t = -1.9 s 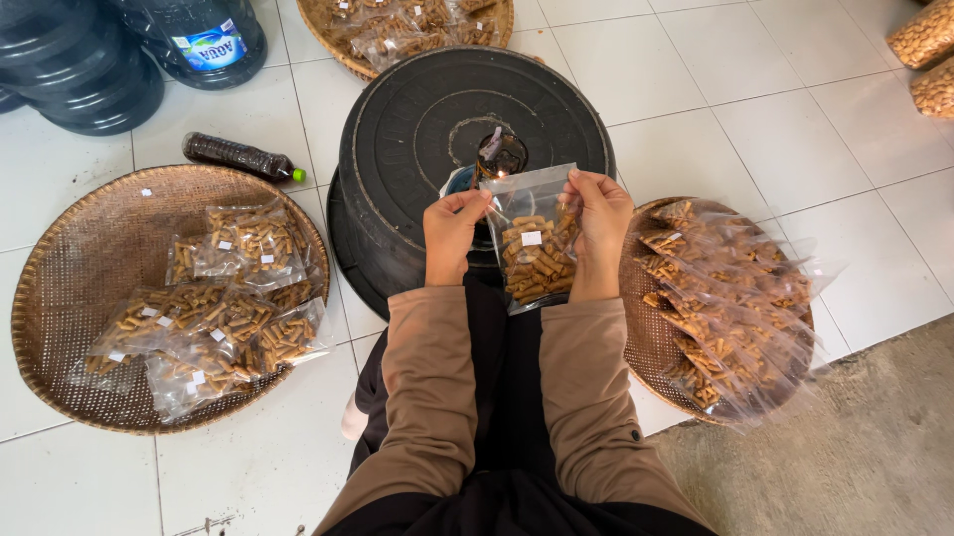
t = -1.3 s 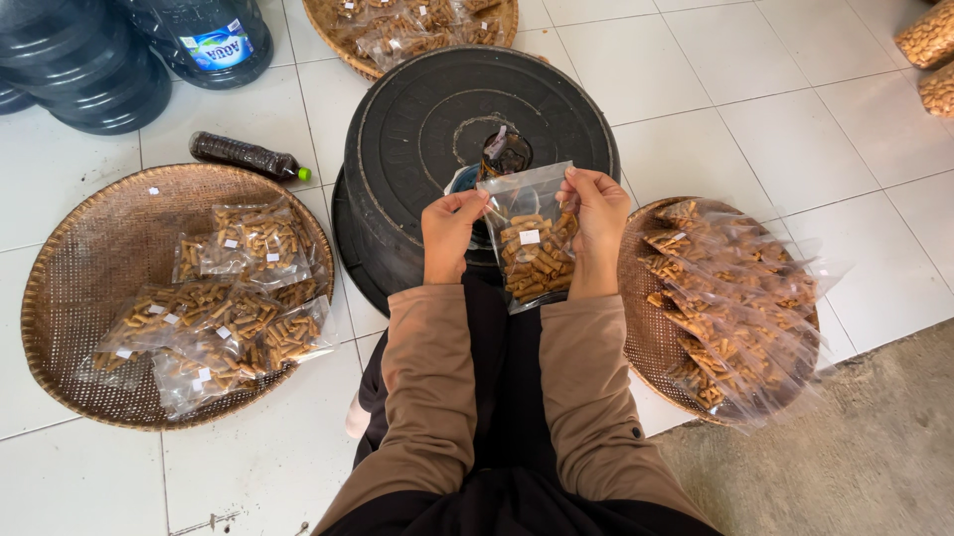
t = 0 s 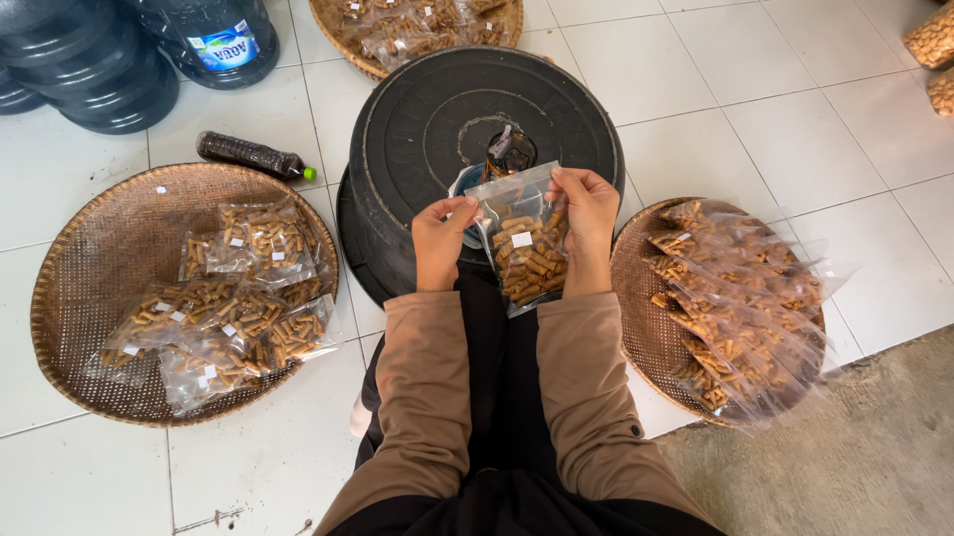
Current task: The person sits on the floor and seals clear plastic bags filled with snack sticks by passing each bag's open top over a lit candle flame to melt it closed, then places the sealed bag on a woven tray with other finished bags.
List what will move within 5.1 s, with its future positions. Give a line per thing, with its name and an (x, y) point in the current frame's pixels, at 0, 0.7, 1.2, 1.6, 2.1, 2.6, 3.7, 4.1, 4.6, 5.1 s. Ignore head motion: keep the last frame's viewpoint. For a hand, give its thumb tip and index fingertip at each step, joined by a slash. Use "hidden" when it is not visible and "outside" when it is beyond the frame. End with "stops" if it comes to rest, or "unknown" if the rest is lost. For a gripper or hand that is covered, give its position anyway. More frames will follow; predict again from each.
clear bag of snack sticks with white label: (526, 243) (514, 252) (453, 206) (454, 206) (448, 212) (436, 165) outside outside (364, 81) (313, 72)
clear bag of snack sticks with white label: hidden hidden hidden hidden hidden hidden hidden hidden (681, 166) (682, 204)
left hand: (470, 200)/(471, 201) (461, 212)/(462, 213) (397, 167)/(402, 171) (394, 167)/(400, 174) (389, 170)/(392, 176) (374, 130)/(374, 131) outside outside (325, 36)/(328, 40) (300, 56)/(265, 43)
right hand: (560, 170)/(558, 176) (547, 179)/(545, 185) (472, 128)/(472, 135) (473, 131)/(473, 137) (467, 135)/(468, 141) (482, 105)/(484, 105) outside outside (653, 132)/(653, 136) (680, 199)/(710, 222)

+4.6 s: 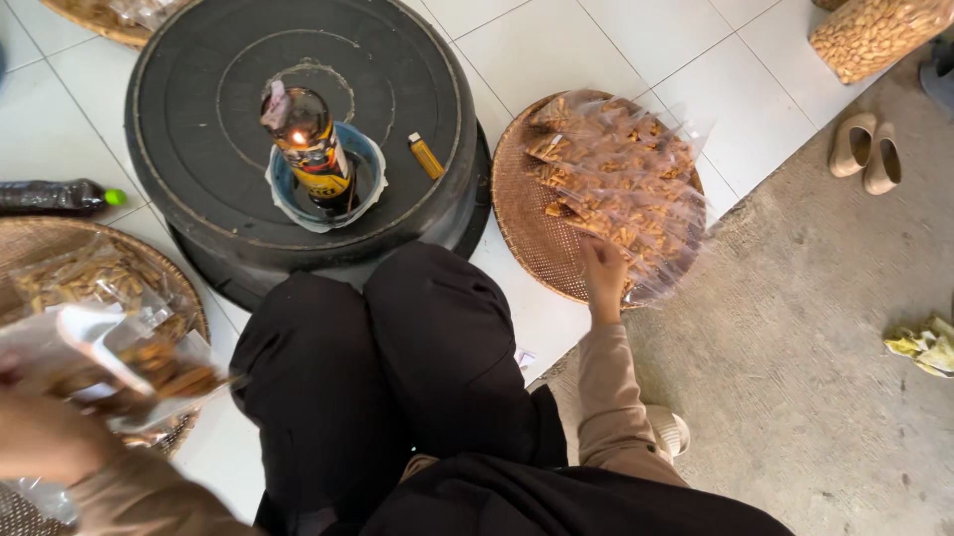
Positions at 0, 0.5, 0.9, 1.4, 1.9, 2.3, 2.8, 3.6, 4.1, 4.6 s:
clear bag of snack sticks with white label: (127, 372) (29, 375) outside stops
clear bag of snack sticks with white label: (632, 277) (634, 280) (634, 302) (596, 330) (230, 426) (238, 392) (254, 444) (231, 453) (193, 461) (189, 456)
left hand: outside/(9, 365) outside (82, 385)/(24, 391) (196, 448)/(157, 401) (171, 392)/(230, 354) (124, 403)/(137, 338) (176, 434)/(152, 374) (129, 433)/(161, 401) (70, 429)/(74, 390) (66, 398)/(56, 381)
right hand: (583, 234)/(583, 234) (630, 277)/(672, 297) (646, 290)/(675, 301) (631, 296)/(642, 314) outside/(78, 488) (224, 376)/(165, 363) (251, 392)/(217, 391) (274, 346)/(265, 336) (243, 329)/(233, 314) (219, 343)/(218, 325)

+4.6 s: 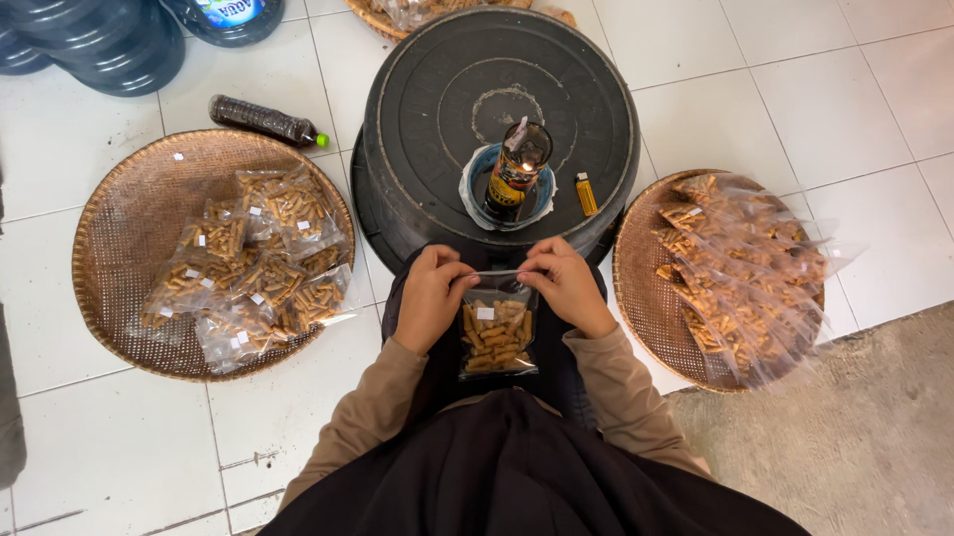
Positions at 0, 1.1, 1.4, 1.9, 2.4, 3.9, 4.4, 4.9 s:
clear bag of snack sticks with white label: (498, 328) (498, 318) (501, 324) (501, 330) (509, 323) (527, 292) (529, 259) (531, 227)
left hand: (475, 277)/(471, 267) (490, 264)/(486, 263) (491, 270)/(487, 271) (495, 277)/(491, 277) (447, 266)/(446, 264) (527, 242)/(525, 248) (522, 200)/(525, 207) (514, 170)/(523, 178)
right hand: (521, 278)/(521, 269) (501, 263)/(500, 263) (502, 269)/(503, 270) (501, 277)/(503, 278) (513, 271)/(515, 275) (543, 229)/(546, 236) (544, 190)/(540, 195) (537, 154)/(536, 158)

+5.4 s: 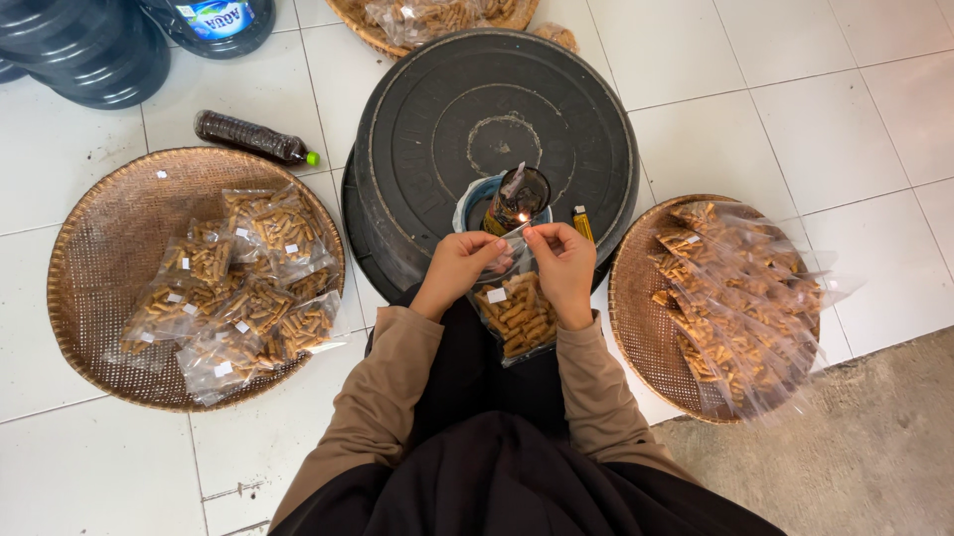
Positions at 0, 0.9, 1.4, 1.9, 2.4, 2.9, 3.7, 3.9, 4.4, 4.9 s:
clear bag of snack sticks with white label: (519, 305) (520, 301) (522, 295) (523, 293) (524, 290) (527, 289) (527, 284) stops
left hand: (501, 242)/(509, 249) (506, 241)/(510, 244) (505, 239)/(507, 241) (503, 240)/(504, 242) (500, 238)/(500, 241) (498, 238)/(498, 240) (494, 236)/(494, 236) (492, 234)/(492, 234) (488, 228)/(491, 228) (487, 226)/(491, 224)
right hand: (528, 231)/(528, 231) (534, 229)/(534, 229) (542, 225)/(541, 226) (546, 225)/(545, 227) (550, 224)/(549, 226) (556, 224)/(554, 226) (562, 220)/(559, 223) stops

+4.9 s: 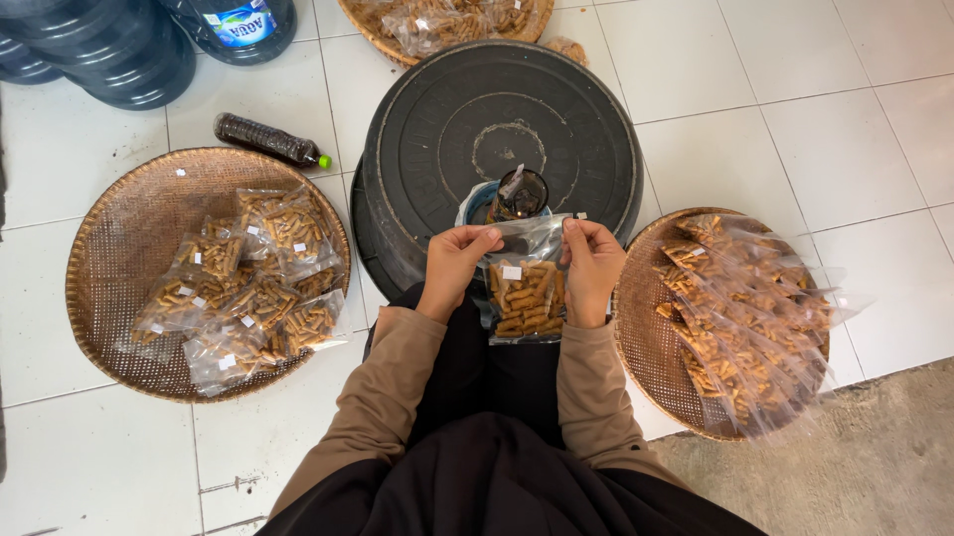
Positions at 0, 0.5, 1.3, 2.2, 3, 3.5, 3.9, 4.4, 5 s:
clear bag of snack sticks with white label: (528, 284) (528, 287) (525, 288) (532, 286) (535, 286) (537, 286) (541, 287) stops
right hand: (571, 223)/(568, 226) (571, 224)/(567, 228) (565, 224)/(563, 229) (579, 224)/(575, 227) (585, 225)/(581, 228) (589, 225)/(583, 228) (593, 227)/(589, 229) (597, 228)/(593, 230) (602, 227)/(598, 229)

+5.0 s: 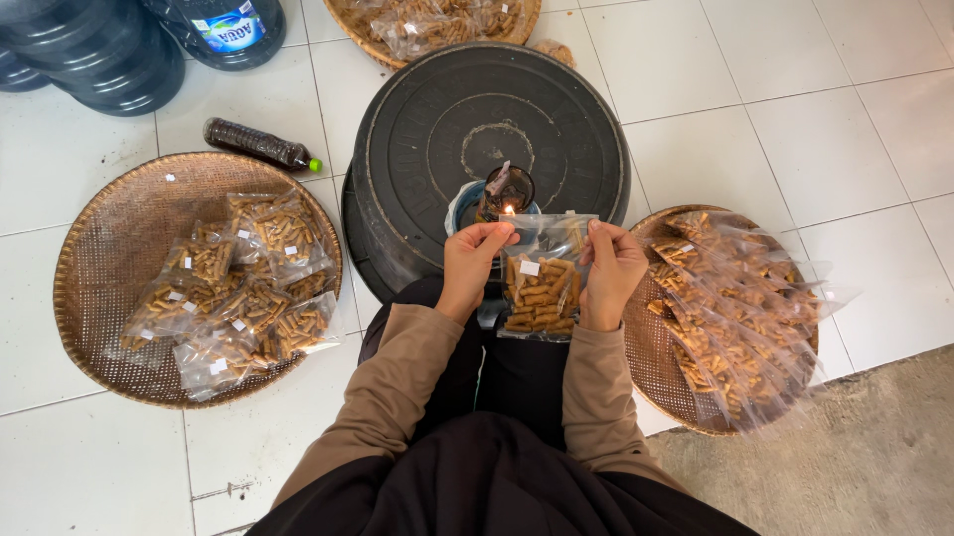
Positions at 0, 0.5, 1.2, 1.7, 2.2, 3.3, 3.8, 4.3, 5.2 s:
clear bag of snack sticks with white label: (543, 283) (546, 283) (551, 284) (551, 286) (546, 282) (527, 279) (520, 279) (514, 282) (510, 281)
left hand: (505, 227)/(510, 226) (510, 227)/(515, 226) (515, 228)/(521, 228) (513, 229)/(518, 228) (507, 228)/(512, 228) (483, 230)/(489, 230) (474, 231)/(478, 235) (465, 238)/(469, 240) (461, 238)/(464, 241)
right hand: (596, 224)/(593, 226) (601, 226)/(598, 228) (608, 228)/(604, 230) (606, 226)/(602, 228) (598, 222)/(594, 224) (573, 216)/(571, 220) (563, 215)/(559, 220) (551, 216)/(549, 222) (546, 213)/(545, 220)

